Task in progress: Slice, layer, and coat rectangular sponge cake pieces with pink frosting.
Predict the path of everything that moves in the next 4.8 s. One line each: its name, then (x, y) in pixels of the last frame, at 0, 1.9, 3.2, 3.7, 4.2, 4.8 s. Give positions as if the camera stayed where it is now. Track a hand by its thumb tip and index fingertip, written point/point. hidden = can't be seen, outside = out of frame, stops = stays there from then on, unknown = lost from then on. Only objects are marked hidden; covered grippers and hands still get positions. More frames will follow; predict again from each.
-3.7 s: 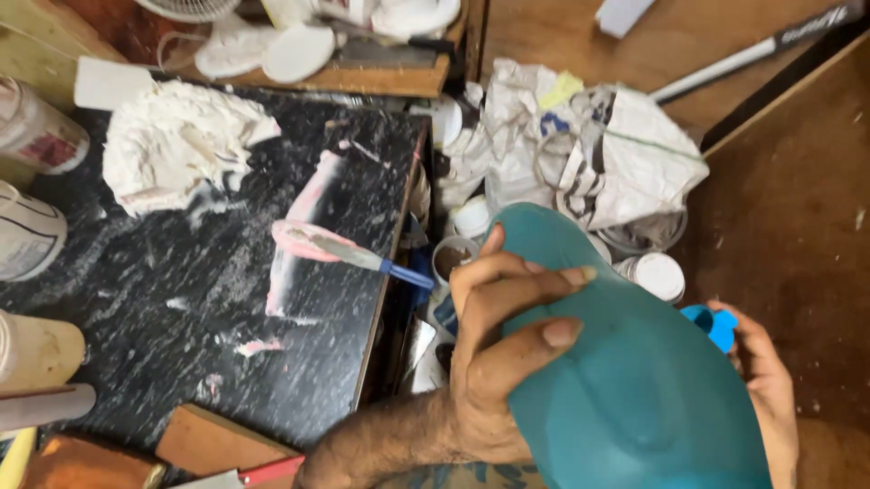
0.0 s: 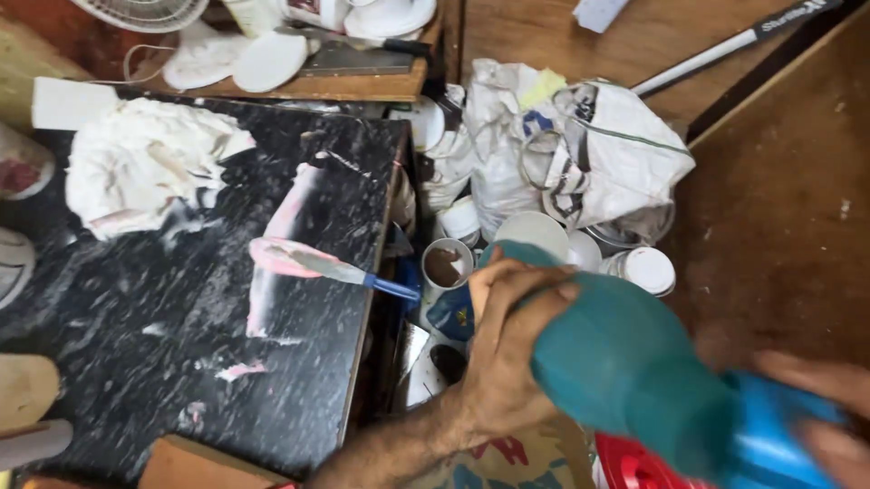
blue-handled frosting spatula: (340, 272) (340, 272) (340, 272) (340, 272) (345, 363) (321, 401)

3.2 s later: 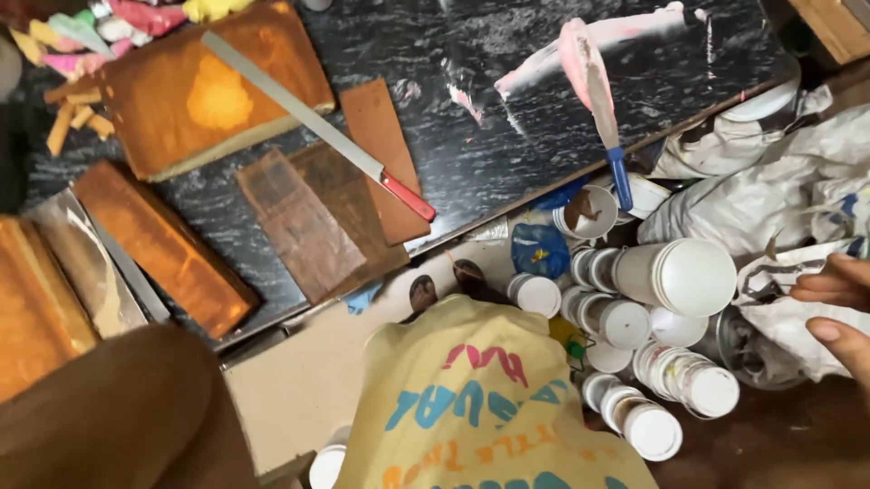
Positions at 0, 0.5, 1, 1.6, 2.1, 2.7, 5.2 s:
blue-handled frosting spatula: (605, 120) (605, 120) (615, 126) (574, 140) (598, 188) (538, 203) (41, 291)
right hand: (810, 322)/(830, 274) (654, 214)/(672, 182) (637, 164)/(635, 153) (576, 175)/(587, 152) (595, 204)/(595, 182) (572, 238)/(566, 228) (66, 297)/(79, 279)

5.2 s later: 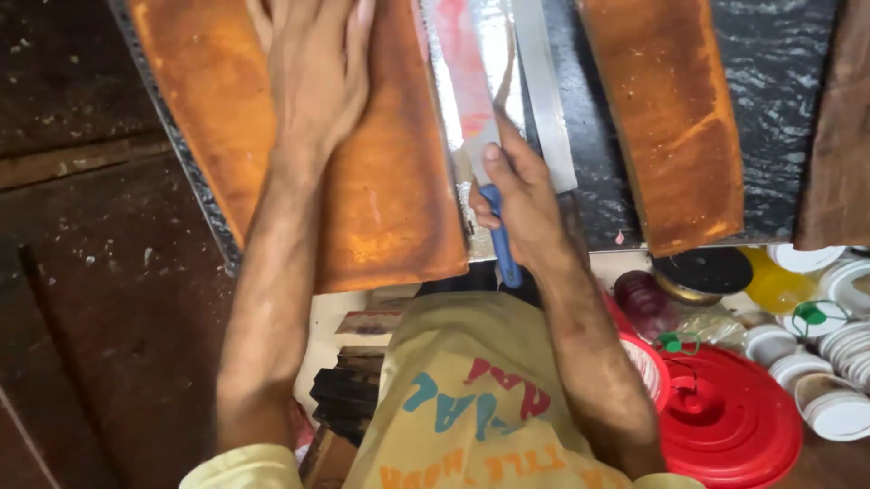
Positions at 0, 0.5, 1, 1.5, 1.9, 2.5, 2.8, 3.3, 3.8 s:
blue-handled frosting spatula: (480, 136) (504, 175) (508, 215) (586, 266) (606, 258) (604, 253) (621, 135) outside outside
narrow sponge cake strip: (666, 95) (666, 95) (666, 95) (666, 95) (666, 95) (666, 95) (666, 95) (666, 95) (832, 67)
right hand: (487, 148)/(480, 109) (503, 216)/(500, 177) (520, 270)/(519, 226) (600, 319)/(595, 281) (610, 306)/(611, 267) (605, 302)/(600, 255) (613, 163)/(596, 144) outside outside

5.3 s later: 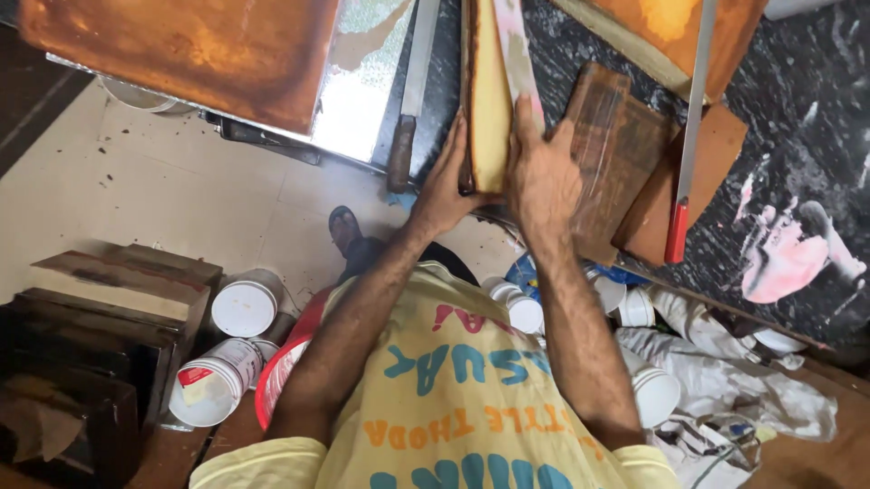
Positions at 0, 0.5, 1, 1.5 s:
blue-handled frosting spatula: (526, 92) (537, 247) (539, 228) (573, 133)
narrow sponge cake strip: (487, 82) (497, 88) (493, 98) (490, 56)
right hand: (515, 138)/(525, 97) (539, 298)/(544, 259) (555, 272)/(551, 243) (605, 171)/(570, 144)

